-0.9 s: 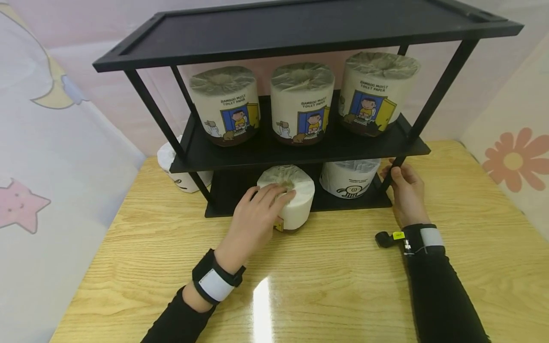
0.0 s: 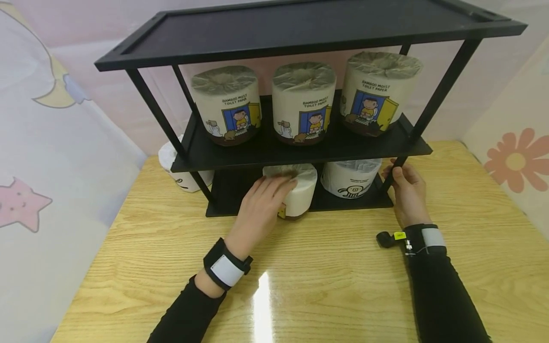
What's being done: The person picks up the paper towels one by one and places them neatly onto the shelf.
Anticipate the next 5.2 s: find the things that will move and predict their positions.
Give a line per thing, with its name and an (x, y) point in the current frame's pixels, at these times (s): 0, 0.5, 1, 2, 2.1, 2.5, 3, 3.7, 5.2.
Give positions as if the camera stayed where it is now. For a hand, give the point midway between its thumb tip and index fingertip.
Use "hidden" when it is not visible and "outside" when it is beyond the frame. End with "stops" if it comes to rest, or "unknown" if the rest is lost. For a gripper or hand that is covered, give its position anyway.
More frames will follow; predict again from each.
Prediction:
cream toilet paper roll with cartoon wrapper: (290, 189) (292, 184) (294, 180) (294, 178) (294, 178) (295, 178) (298, 177) stops
left hand: (294, 193) (297, 187) (298, 181) (294, 179) (290, 177) (285, 170) (294, 173) (300, 175) (310, 174)

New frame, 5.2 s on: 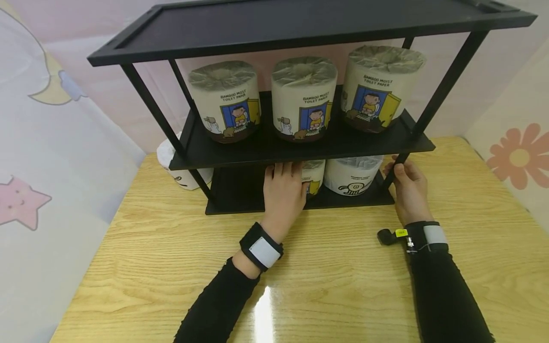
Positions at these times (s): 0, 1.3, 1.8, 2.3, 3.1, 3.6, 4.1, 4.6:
left hand: (311, 172) (284, 193) (255, 207) (229, 216) (202, 209) (200, 202) (190, 186) (187, 174)

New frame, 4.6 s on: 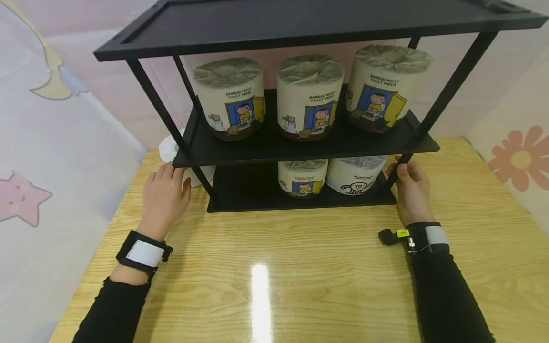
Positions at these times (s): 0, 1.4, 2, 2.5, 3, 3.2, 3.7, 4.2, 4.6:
white-wrapped toilet paper roll: (186, 161) (186, 160) (185, 159) (179, 164) (169, 171) (168, 174) (161, 183) (158, 190) (155, 195)
left hand: (190, 172) (191, 161) (189, 162) (184, 168) (174, 174) (172, 179) (166, 189) (163, 197) (159, 203)

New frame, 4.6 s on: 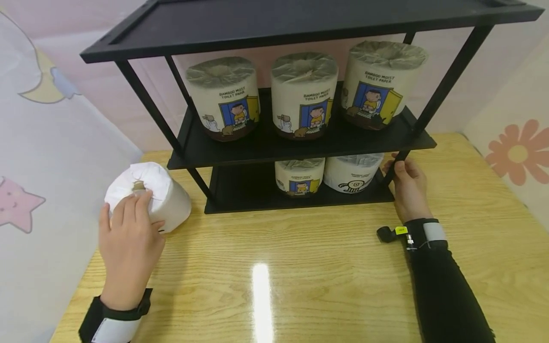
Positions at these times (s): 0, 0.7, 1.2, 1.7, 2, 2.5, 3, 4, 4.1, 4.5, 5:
white-wrapped toilet paper roll: (149, 198) (164, 207) (190, 208) (211, 205) (219, 204) (227, 201) (231, 199) (235, 192) (236, 190) (237, 186) (239, 180)
left hand: (154, 205) (170, 215) (195, 217) (216, 213) (226, 211) (234, 206) (238, 204) (249, 192) (249, 190) (250, 182) (254, 177)

